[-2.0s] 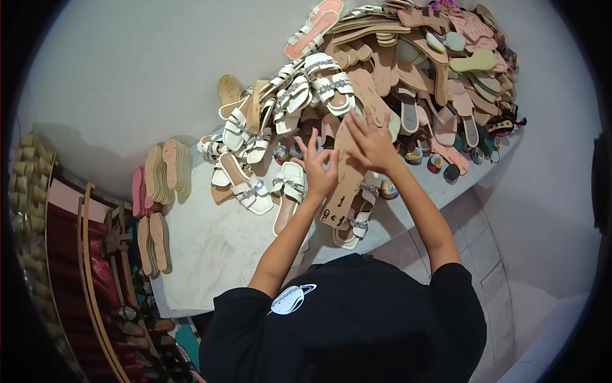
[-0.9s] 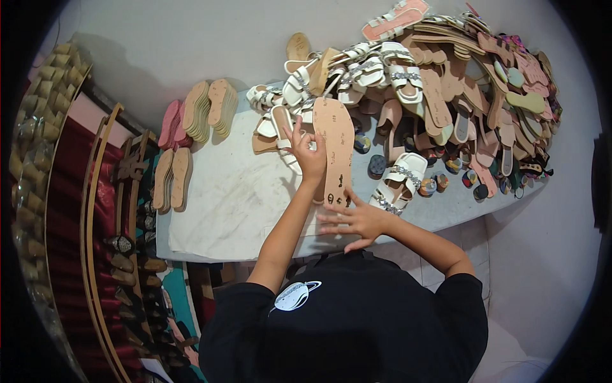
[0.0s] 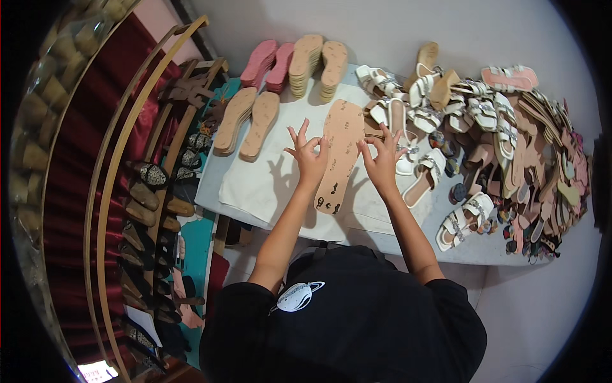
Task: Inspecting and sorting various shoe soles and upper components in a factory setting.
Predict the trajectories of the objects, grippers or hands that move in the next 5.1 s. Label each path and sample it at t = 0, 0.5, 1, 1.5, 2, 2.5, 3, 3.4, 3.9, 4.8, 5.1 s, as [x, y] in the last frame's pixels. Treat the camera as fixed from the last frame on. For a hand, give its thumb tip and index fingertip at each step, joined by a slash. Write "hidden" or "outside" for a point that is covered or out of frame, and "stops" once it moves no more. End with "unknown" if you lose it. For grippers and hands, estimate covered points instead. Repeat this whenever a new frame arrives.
tan sole with black heel markings: [339, 155] [278, 127] [262, 120] stops
tan square-toed sole: [521, 163] [521, 163] [521, 163] [521, 163] [521, 163] [521, 163] [521, 163] [521, 163] [521, 163] [525, 171] [511, 197]
left hand: [327, 140]/[326, 149] [281, 173]/[260, 154] [267, 162]/[247, 146] [269, 160]/[247, 148] [267, 160]/[246, 149] [273, 157]/[259, 143] [350, 174]/[352, 157] [422, 197]/[429, 183] [482, 201]/[491, 188] [494, 187]/[502, 166] [496, 184]/[493, 177]
right hand: [360, 145]/[364, 145] [299, 116]/[302, 120] [281, 106]/[286, 110] [281, 112]/[288, 113] [283, 112]/[290, 114] [292, 131]/[292, 126] [362, 176]/[366, 168] [428, 203]/[434, 197] [491, 208]/[498, 202] [505, 194]/[519, 191] [485, 221]/[501, 220]

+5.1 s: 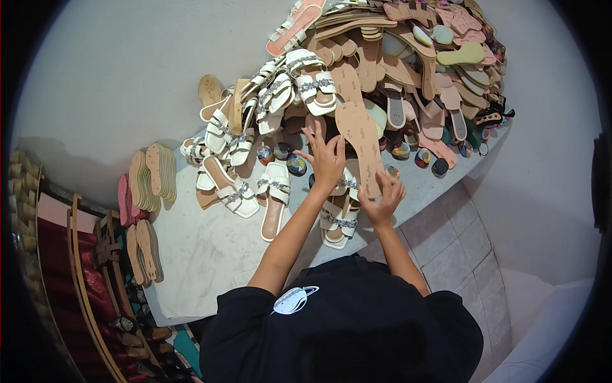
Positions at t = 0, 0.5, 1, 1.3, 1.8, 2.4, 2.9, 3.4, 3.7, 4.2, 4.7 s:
tan square-toed sole: [361, 146] [358, 178] [338, 170] [337, 191] [324, 186] [279, 193] [219, 240] [163, 255] [150, 257] [148, 251] [149, 249]
left hand: [344, 143]/[340, 138] [332, 161]/[329, 166] [315, 152]/[320, 156] [317, 162]/[321, 165] [301, 158]/[305, 160] [256, 170]/[260, 171] [203, 218]/[207, 218] [193, 283]/[172, 273] [179, 284]/[156, 281] [169, 274]/[152, 273] [170, 274]/[153, 271]
right hand: [363, 188]/[380, 172] [359, 224]/[372, 213] [350, 220]/[364, 194] [326, 171]/[326, 135] [335, 252]/[320, 241] [310, 253]/[297, 249] [220, 203]/[220, 190] [160, 223]/[161, 213] [146, 224]/[146, 216] [153, 234]/[147, 220] [155, 239]/[150, 224]

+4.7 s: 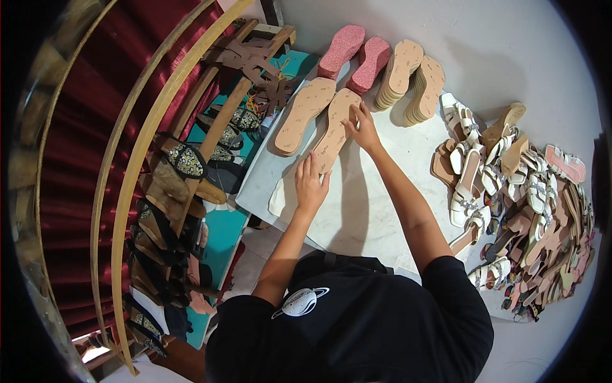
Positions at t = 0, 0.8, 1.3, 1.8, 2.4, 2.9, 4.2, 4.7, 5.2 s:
thin tan printed sole: [542, 243] [542, 243] [542, 243] [542, 243] [542, 243] [542, 243] [511, 271] [502, 273] [505, 255]
left hand: [328, 174]/[312, 152] [328, 170]/[312, 147] [354, 173]/[350, 152] [432, 217]/[438, 203] [500, 257]/[509, 250] [516, 254]/[527, 245] [507, 254]/[509, 243] [506, 256]/[508, 245] [503, 242]/[504, 232]
right hand: [343, 122]/[352, 105] [343, 120]/[354, 104] [375, 151]/[376, 138] [443, 226]/[450, 217] [500, 265]/[506, 260] [518, 254]/[533, 255] [485, 288]/[501, 285] [505, 258]/[523, 246] [478, 297]/[488, 279]

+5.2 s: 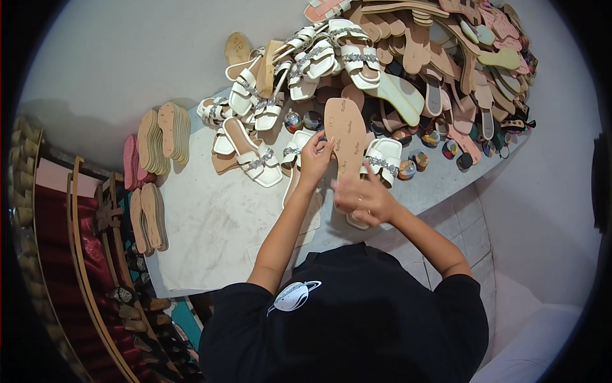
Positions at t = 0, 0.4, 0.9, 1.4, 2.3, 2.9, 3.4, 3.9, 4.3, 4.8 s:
thin tan printed sole: [347, 148] [314, 159] [231, 200] [193, 216] [196, 199] stops
square-toed tan sole with pale green back: [400, 96] [400, 96] [400, 96] [400, 96] [400, 96] [400, 96] [400, 96] [400, 96] [396, 92] [385, 127]
left hand: [334, 141]/[330, 130] [302, 149]/[298, 140] [226, 188]/[223, 178] [189, 205]/[188, 199] [196, 203]/[192, 193] [235, 194]/[235, 182] [319, 171]/[323, 158] [376, 137]/[378, 119] [370, 115]/[366, 97] [360, 119]/[351, 104]
right hand: [353, 220]/[337, 196] [331, 244]/[315, 225] [254, 182]/[246, 170] [206, 209]/[205, 193] [210, 196]/[209, 181] [245, 191]/[244, 178] [340, 176]/[344, 164] [396, 139]/[398, 126] [395, 116]/[398, 95] [396, 159]/[399, 146]

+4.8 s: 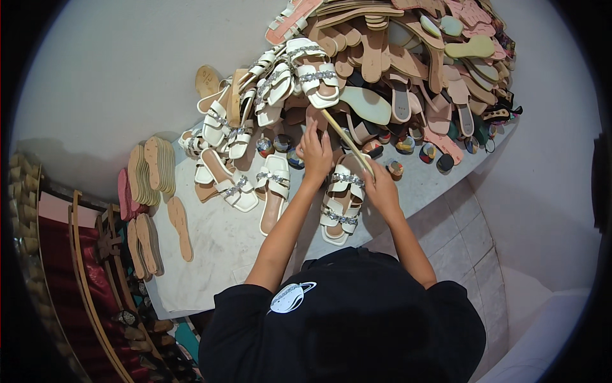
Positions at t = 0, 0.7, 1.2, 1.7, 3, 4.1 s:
square-toed tan sole with pale green back: [348, 142] [336, 188] [326, 175] [316, 178] [187, 240] [187, 220]
left hand: [326, 136]/[315, 122] [322, 156]/[327, 149] [311, 143]/[314, 141] [298, 146]/[302, 146] [170, 236]/[169, 230] [177, 246]/[175, 241]
right hand: [365, 172]/[368, 159] [332, 163]/[333, 129] [342, 250]/[323, 236] [322, 241]/[303, 218] [206, 289]/[188, 263] [188, 264]/[179, 243]

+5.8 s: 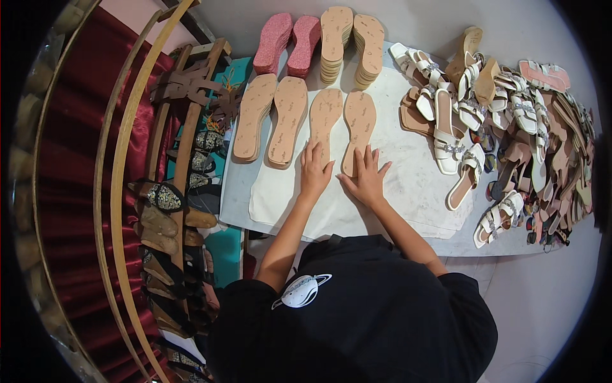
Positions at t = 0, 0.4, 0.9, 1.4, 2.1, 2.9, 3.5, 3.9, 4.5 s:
round-toed tan sole with pale green back: [539, 174] [539, 174] [539, 174] [539, 174] [538, 174] [540, 184] [555, 212] [532, 210] [530, 196]
left hand: [333, 163]/[320, 143] [362, 170]/[357, 152] [433, 197]/[437, 183] [489, 206]/[496, 195] [527, 172]/[545, 175] [525, 179]/[545, 186] [550, 213]/[558, 178] [532, 184]/[538, 188] [527, 170]/[535, 178]
right hand: [341, 176]/[359, 151] [367, 180]/[380, 161] [439, 207]/[448, 199] [487, 216]/[494, 211] [518, 210]/[524, 205] [524, 215]/[536, 212] [547, 241]/[555, 221] [545, 204]/[560, 180] [518, 250]/[516, 225]

